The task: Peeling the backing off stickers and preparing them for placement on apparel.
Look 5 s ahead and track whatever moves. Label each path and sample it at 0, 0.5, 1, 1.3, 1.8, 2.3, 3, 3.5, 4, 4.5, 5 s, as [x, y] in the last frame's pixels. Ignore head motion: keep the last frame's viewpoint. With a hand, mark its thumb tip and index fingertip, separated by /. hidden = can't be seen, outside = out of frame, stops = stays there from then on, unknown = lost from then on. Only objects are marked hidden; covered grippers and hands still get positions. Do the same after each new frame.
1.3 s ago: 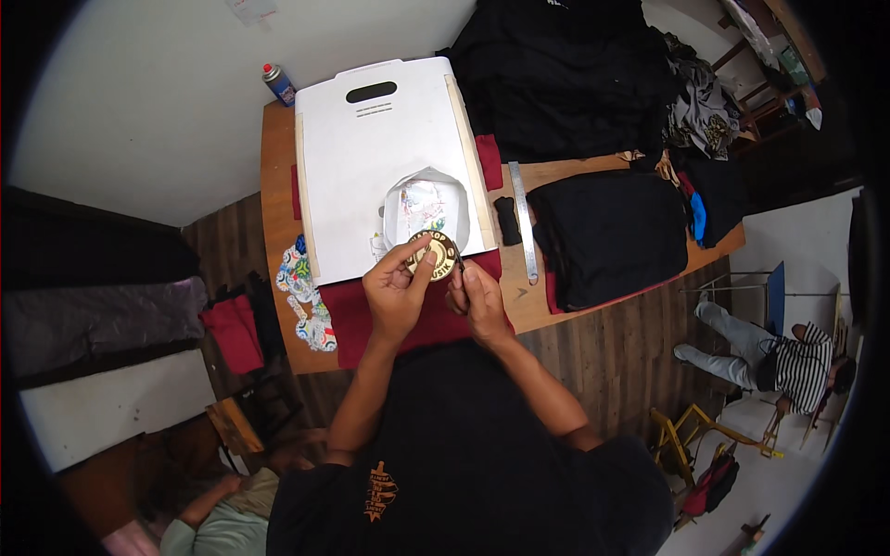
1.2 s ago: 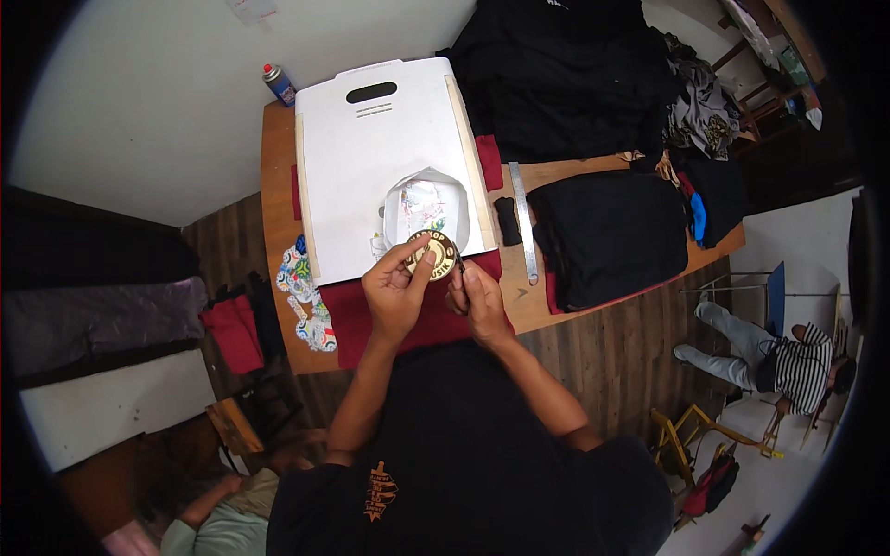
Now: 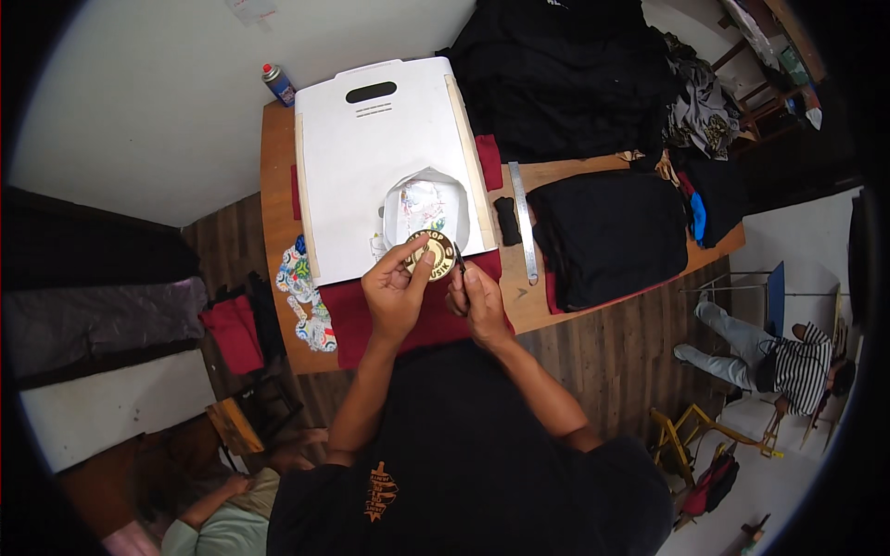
round brown and cream sticker: [430, 256] [429, 258] [428, 265] [413, 276] [309, 303] [206, 329] [202, 333] [208, 333] [214, 334] [197, 335] [189, 337]
small black scissors: [460, 267] [457, 270] [453, 273] [451, 275] [352, 295] [229, 327] [224, 330] [228, 331] [239, 329] [218, 332] [202, 339]
left hand: [422, 253]/[419, 230] [423, 254]/[421, 232] [417, 261]/[415, 240] [406, 276]/[401, 255] [302, 304]/[297, 285] [203, 332]/[198, 318] [202, 336]/[196, 323] [207, 337]/[200, 324] [213, 336]/[205, 324] [196, 337]/[190, 325] [187, 339]/[183, 327]

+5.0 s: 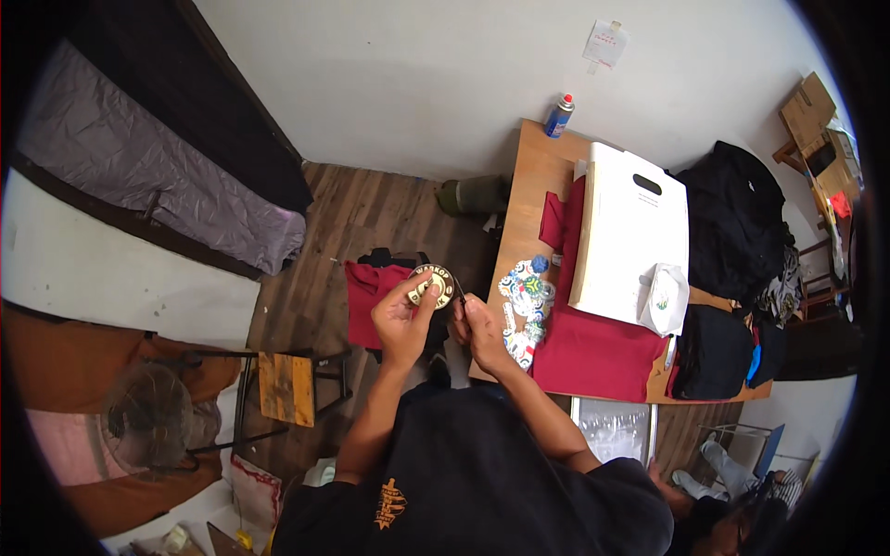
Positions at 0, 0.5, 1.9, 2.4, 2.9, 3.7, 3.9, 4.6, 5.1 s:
round brown and cream sticker: [431, 286] [437, 289] [447, 294] [447, 294] [449, 294] [510, 296] [517, 296] [561, 297] [571, 302]
small black scissors: [462, 297] [463, 300] [474, 307] [475, 307] [475, 307] [532, 314] [540, 316] [583, 313] [588, 310]
left hand: [430, 288]/[425, 271] [435, 291]/[432, 274] [443, 296]/[441, 277] [444, 295]/[441, 276] [446, 296]/[444, 277] [508, 296]/[506, 279] [515, 297]/[514, 279] [561, 296]/[557, 279] [572, 300]/[566, 282]
right hand: [466, 296]/[453, 314] [467, 296]/[454, 314] [477, 303]/[464, 320] [477, 303]/[466, 321] [479, 304]/[466, 320] [536, 315]/[520, 328] [546, 318]/[525, 327] [588, 318]/[564, 320] [594, 313]/[577, 326]

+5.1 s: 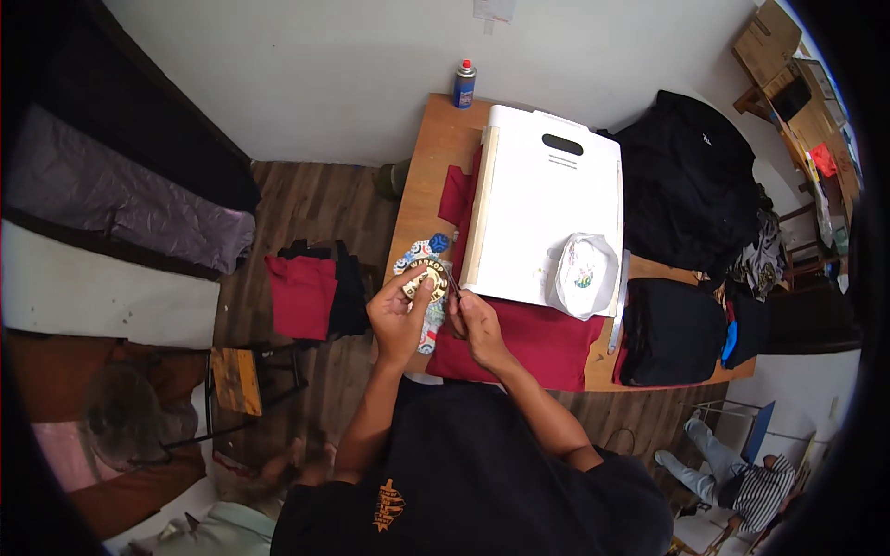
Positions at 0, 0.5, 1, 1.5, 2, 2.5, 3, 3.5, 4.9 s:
round brown and cream sticker: [424, 282] [420, 282] [459, 291] [482, 287] [506, 291] [506, 290] [510, 290] [512, 292] [518, 294]
small black scissors: [455, 291] [558, 271] [594, 263] [544, 267] [531, 299] [529, 300] [531, 302] [532, 304] [538, 306]
white plastic bag of scraps: [585, 275] [585, 275] [558, 272] [535, 259] [543, 262] stops
left hand: [425, 280]/[418, 261] [422, 281]/[417, 263] [459, 292]/[454, 274] [483, 286]/[477, 269] [504, 288]/[500, 271] [505, 289]/[502, 270] [509, 291]/[504, 271] [511, 291]/[507, 271] [516, 292]/[514, 272]
right hand: [461, 295]/[445, 310] [575, 255]/[559, 266] [585, 266]/[589, 255] [545, 272]/[537, 280] [535, 301]/[521, 318] [533, 302]/[519, 319] [535, 303]/[521, 320] [536, 304]/[522, 321] [542, 305]/[528, 323]

